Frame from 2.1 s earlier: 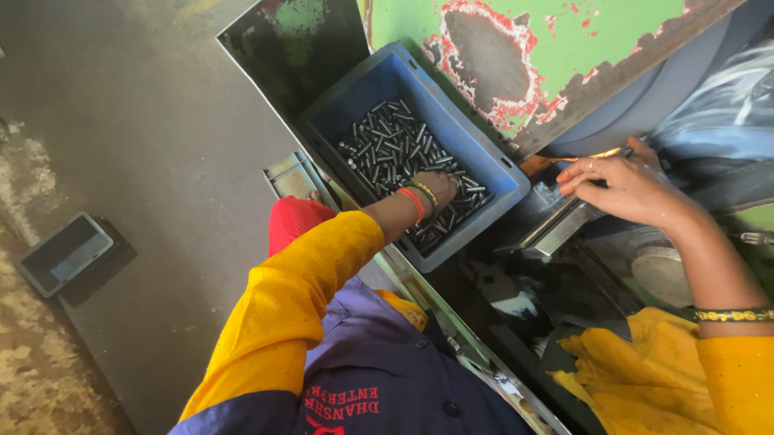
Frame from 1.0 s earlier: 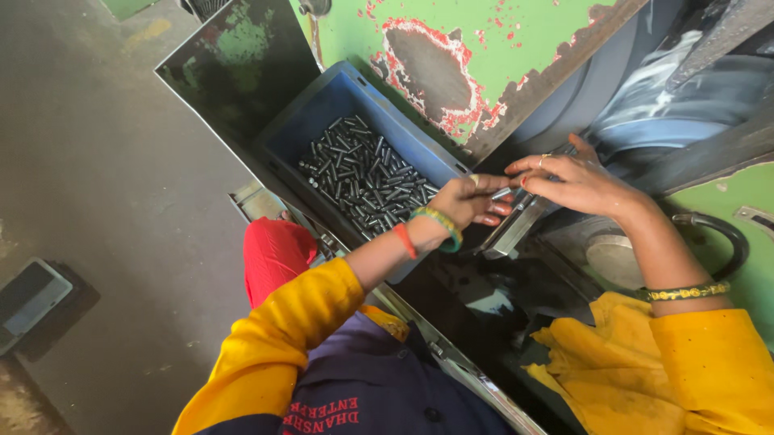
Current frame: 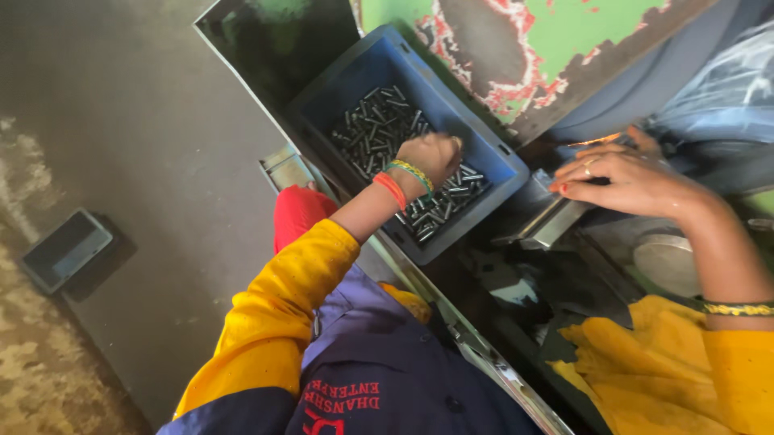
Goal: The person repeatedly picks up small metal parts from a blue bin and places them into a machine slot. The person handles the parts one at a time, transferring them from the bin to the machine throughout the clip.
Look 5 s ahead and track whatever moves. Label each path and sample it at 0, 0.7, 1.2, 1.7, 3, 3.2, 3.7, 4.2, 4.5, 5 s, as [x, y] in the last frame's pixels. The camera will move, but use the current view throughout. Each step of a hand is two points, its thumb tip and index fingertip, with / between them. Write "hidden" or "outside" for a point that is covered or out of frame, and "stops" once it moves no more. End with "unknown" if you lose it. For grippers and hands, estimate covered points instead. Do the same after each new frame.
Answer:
small steel pin: hidden hidden hidden hidden hidden hidden hidden hidden [538, 185] [558, 196]
left hand: [457, 162]/[457, 155] [417, 233]/[430, 209] [431, 209]/[435, 207] [549, 206]/[550, 194] [556, 204]/[552, 191] [554, 195]/[561, 185] [422, 208]/[428, 201] [421, 204]/[426, 196] [530, 192]/[532, 183] [549, 199]/[555, 188]
right hand: [565, 194]/[557, 194] [567, 185]/[560, 188] [571, 180]/[564, 187] [581, 179]/[572, 180] [577, 179]/[570, 176] [573, 173]/[562, 179] [567, 183]/[564, 188] [572, 180]/[567, 184] stops

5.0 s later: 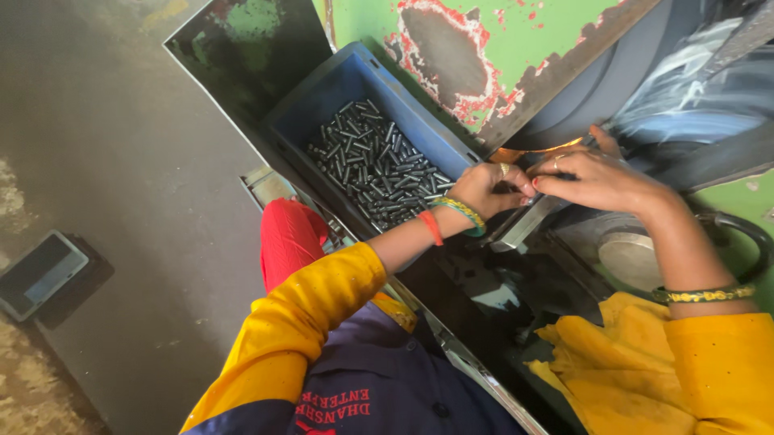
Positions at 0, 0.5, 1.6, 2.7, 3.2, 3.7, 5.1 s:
left hand: [524, 200]/[528, 190] [413, 229]/[413, 220] [524, 202]/[527, 194] [442, 191]/[450, 183] [504, 214]/[509, 204] [509, 197]/[523, 170] [394, 245]/[401, 238]
right hand: [545, 185]/[537, 183] [538, 193]/[535, 189] [540, 181]/[532, 179] [532, 191]/[523, 189] [532, 181]/[525, 182] [522, 199]/[524, 186] [529, 192]/[529, 193]

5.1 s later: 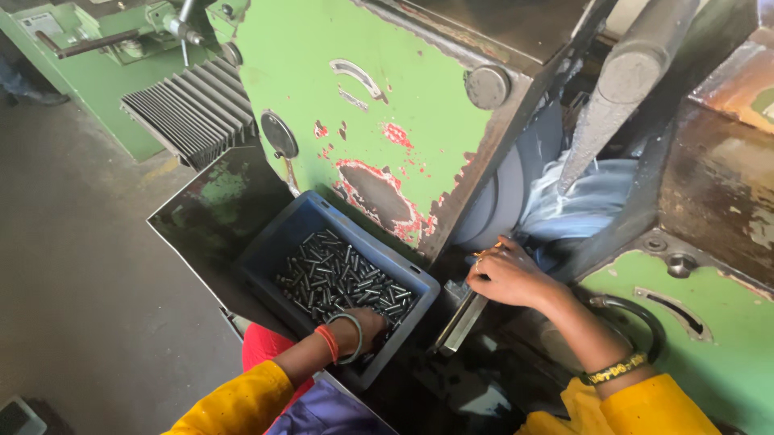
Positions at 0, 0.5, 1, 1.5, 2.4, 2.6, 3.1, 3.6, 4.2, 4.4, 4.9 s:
left hand: [366, 344]/[373, 336] [359, 350]/[370, 336] [357, 351]/[364, 344] [369, 330]/[379, 321] [445, 297]/[453, 285] [374, 321]/[369, 305] [355, 321]/[352, 323] [358, 323]/[361, 319] [465, 301]/[468, 289] [459, 295]/[475, 285] [349, 298]/[343, 293]

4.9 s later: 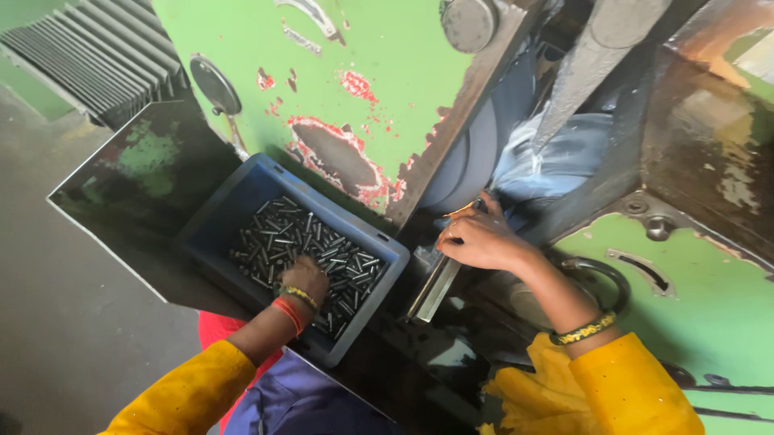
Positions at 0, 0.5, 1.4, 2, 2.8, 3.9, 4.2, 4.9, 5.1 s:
small steel pin: hidden hidden hidden hidden hidden hidden hidden [392, 272] [427, 282]
left hand: [316, 276]/[310, 272] [362, 261]/[363, 251] [344, 294]/[340, 277] [337, 300]/[337, 300] [422, 292]/[422, 276] [347, 275]/[348, 275] [345, 280]/[346, 282] [380, 281]/[386, 266] [420, 293]/[422, 279]

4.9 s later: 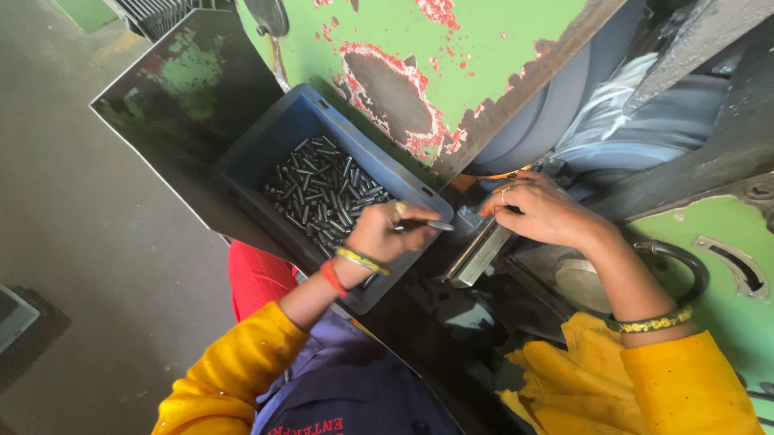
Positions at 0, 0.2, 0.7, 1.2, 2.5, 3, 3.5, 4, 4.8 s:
small steel pin: [440, 226] [478, 241] hidden hidden hidden hidden hidden hidden hidden
left hand: [426, 234]/[433, 219] [468, 251]/[473, 237] [443, 217]/[458, 198] [377, 232]/[379, 229] [470, 226]/[490, 213] [362, 256]/[366, 243] [366, 253]/[371, 249] [478, 240]/[485, 233] [345, 263]/[340, 249]
right hand: [498, 216]/[488, 215] [498, 214]/[488, 214] [493, 233]/[486, 228] [498, 218]/[489, 220] [491, 223]/[483, 216] [508, 215]/[493, 217] [507, 211]/[492, 214] [504, 205]/[493, 206] [497, 210]/[481, 211]

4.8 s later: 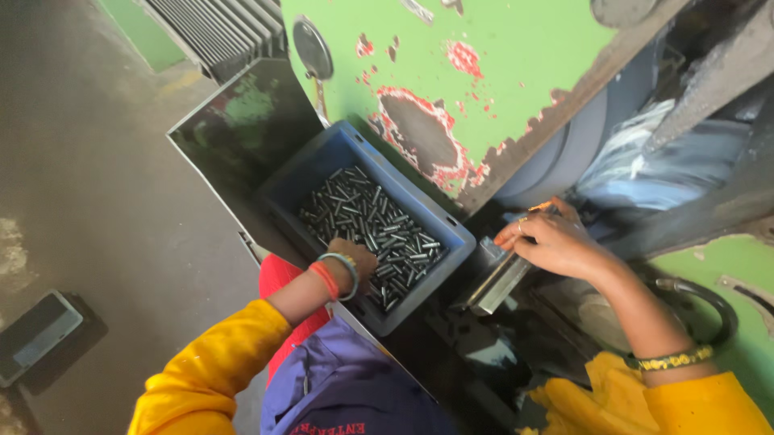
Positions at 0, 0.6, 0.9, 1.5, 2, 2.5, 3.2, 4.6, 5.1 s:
left hand: [366, 285]/[362, 271] [370, 257]/[371, 250] [465, 265]/[471, 252] [425, 238]/[434, 229] [392, 270]/[395, 267] [382, 284]/[388, 265] [476, 249]/[485, 233] [491, 269]/[499, 257] [442, 230]/[462, 202]
right hand: [516, 243]/[501, 243] [515, 241]/[505, 242] [514, 240]/[501, 241] [507, 262]/[494, 248] [515, 248]/[499, 245] [517, 241]/[504, 240] [502, 252]/[497, 237] [511, 232]/[499, 229] [506, 263]/[496, 246]

